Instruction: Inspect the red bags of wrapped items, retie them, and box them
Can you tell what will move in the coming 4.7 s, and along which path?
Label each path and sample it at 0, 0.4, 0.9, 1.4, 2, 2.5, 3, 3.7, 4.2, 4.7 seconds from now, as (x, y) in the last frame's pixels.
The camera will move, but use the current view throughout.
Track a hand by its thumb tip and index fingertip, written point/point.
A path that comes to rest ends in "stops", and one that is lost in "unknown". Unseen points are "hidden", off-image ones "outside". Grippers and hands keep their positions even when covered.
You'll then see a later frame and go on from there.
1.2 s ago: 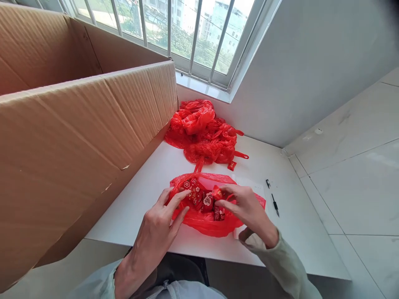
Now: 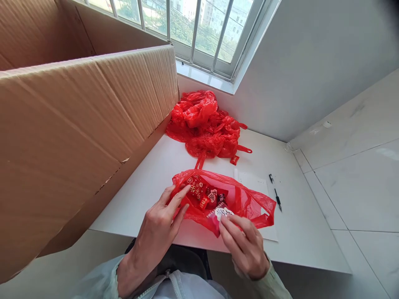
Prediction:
red plastic bag of wrapped snacks: (218, 202) (215, 204) (214, 211) (214, 204) (209, 187) (198, 182) (207, 180) (212, 172) (208, 191) (200, 180)
dark red and white snack packet: (221, 216) (254, 191) (243, 165) (249, 164) stops
left hand: (184, 203)/(192, 185) (176, 198)/(184, 183) (169, 199)/(172, 180) (178, 175)/(175, 174) (152, 121)/(146, 98) (164, 175)/(143, 132) (185, 109)/(177, 129) (196, 152)/(191, 97) (233, 175)/(229, 157) (214, 132)/(213, 154)
right hand: (227, 227)/(217, 228) (260, 202)/(255, 199) (248, 171)/(244, 171) (255, 193)/(256, 200) (302, 167)/(315, 149) (266, 173)/(266, 160) (287, 129)/(286, 117) (297, 135)/(295, 131) (208, 138)/(201, 137) (229, 138)/(227, 144)

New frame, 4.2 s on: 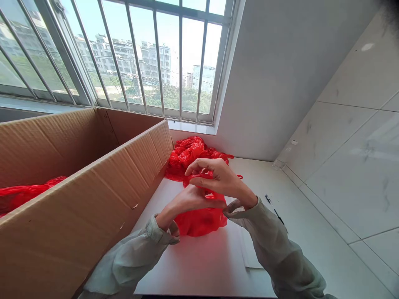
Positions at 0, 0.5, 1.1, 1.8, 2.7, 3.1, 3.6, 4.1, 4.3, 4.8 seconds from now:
red plastic bag of wrapped snacks: (201, 216) (198, 211) (195, 218) (202, 219) (196, 226) (196, 227) (196, 222) (196, 227) (192, 232) (197, 233)
left hand: (220, 201)/(215, 188) (202, 172)/(205, 187) (206, 201)/(200, 198) (196, 193)/(196, 199) (171, 209)/(167, 228) (170, 193)/(171, 216) (179, 188)/(184, 207) (202, 204)/(197, 203) (198, 200)/(191, 211) (200, 203)/(197, 212)
right hand: (194, 180)/(190, 180) (214, 174)/(215, 178) (207, 202)/(203, 179) (204, 188)/(205, 194) (230, 198)/(226, 202) (216, 187)/(218, 196) (217, 188)/(219, 190) (194, 190)/(198, 193) (188, 189)/(186, 185) (199, 193)/(195, 194)

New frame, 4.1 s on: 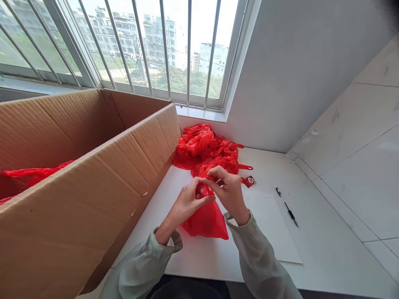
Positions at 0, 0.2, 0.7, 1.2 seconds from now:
left hand: (211, 194)/(206, 193) (207, 191)/(200, 201) (210, 194)/(206, 202) (205, 201)/(195, 202)
right hand: (204, 180)/(208, 183) (198, 179)/(196, 175) (209, 183)/(204, 184) (216, 205)/(212, 201)

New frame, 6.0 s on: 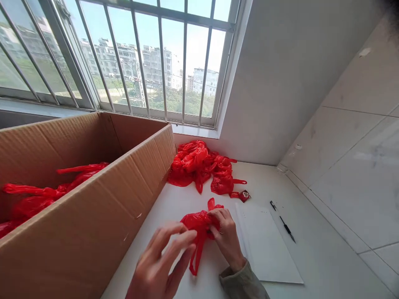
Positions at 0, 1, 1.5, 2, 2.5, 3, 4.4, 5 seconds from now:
red plastic bag of wrapped snacks: (201, 226) (206, 216) (208, 216) (216, 222) (205, 234) (206, 228) (202, 232) (198, 233)
right hand: (215, 223)/(207, 216) (219, 221)/(212, 202) (236, 202)/(235, 201) (256, 216)/(262, 206) (222, 238)/(221, 212) (212, 238)/(213, 221) (220, 212)/(226, 225) (206, 226)/(206, 225)

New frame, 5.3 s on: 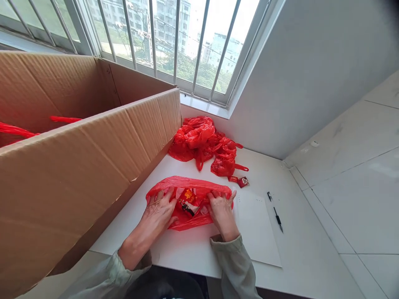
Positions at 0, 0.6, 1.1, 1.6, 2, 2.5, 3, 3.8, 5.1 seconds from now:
red plastic bag of wrapped snacks: (189, 203) (188, 206) (187, 205) (189, 206) (191, 202) (189, 209) (192, 208) (200, 193) (194, 193)
dark red and white snack packet: (243, 182) (243, 182) (243, 182) (243, 182) (247, 180) (197, 211) (196, 197) (192, 191) hidden
small red wrapped candy: hidden hidden (241, 177) (226, 183) stops
left hand: (169, 216)/(175, 204) (169, 216)/(179, 198) (180, 206)/(194, 199) (180, 213)/(187, 216) (181, 208)/(190, 206) (179, 221)/(191, 219) (164, 206)/(163, 185) (172, 162)/(176, 167) (162, 198)/(164, 172)
right hand: (210, 201)/(207, 198) (212, 203)/(209, 198) (239, 182)/(238, 177) (247, 187)/(243, 180) (249, 184)/(248, 185) (205, 214)/(208, 221) (224, 197)/(225, 192) (241, 183)/(242, 174) (190, 199)/(179, 195)

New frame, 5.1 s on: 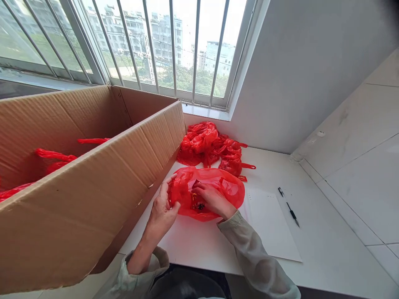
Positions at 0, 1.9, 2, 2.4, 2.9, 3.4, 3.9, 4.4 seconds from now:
red plastic bag of wrapped snacks: (206, 193) (214, 193) (217, 195) (215, 204) (212, 210) (212, 216) (212, 213) (212, 218)
left hand: (178, 199)/(177, 176) (208, 210)/(206, 176) (207, 197)/(206, 183) (220, 172)/(213, 178) (222, 184)/(220, 192) (227, 194)/(223, 191) (212, 186)/(211, 192) (214, 186)/(219, 194)
right hand: (203, 199)/(192, 196) (248, 170)/(250, 172) (248, 168)/(248, 171) (238, 161)/(238, 164) (202, 190)/(200, 183) (219, 216)/(220, 208) (214, 196)/(214, 179) (220, 179)/(211, 181)

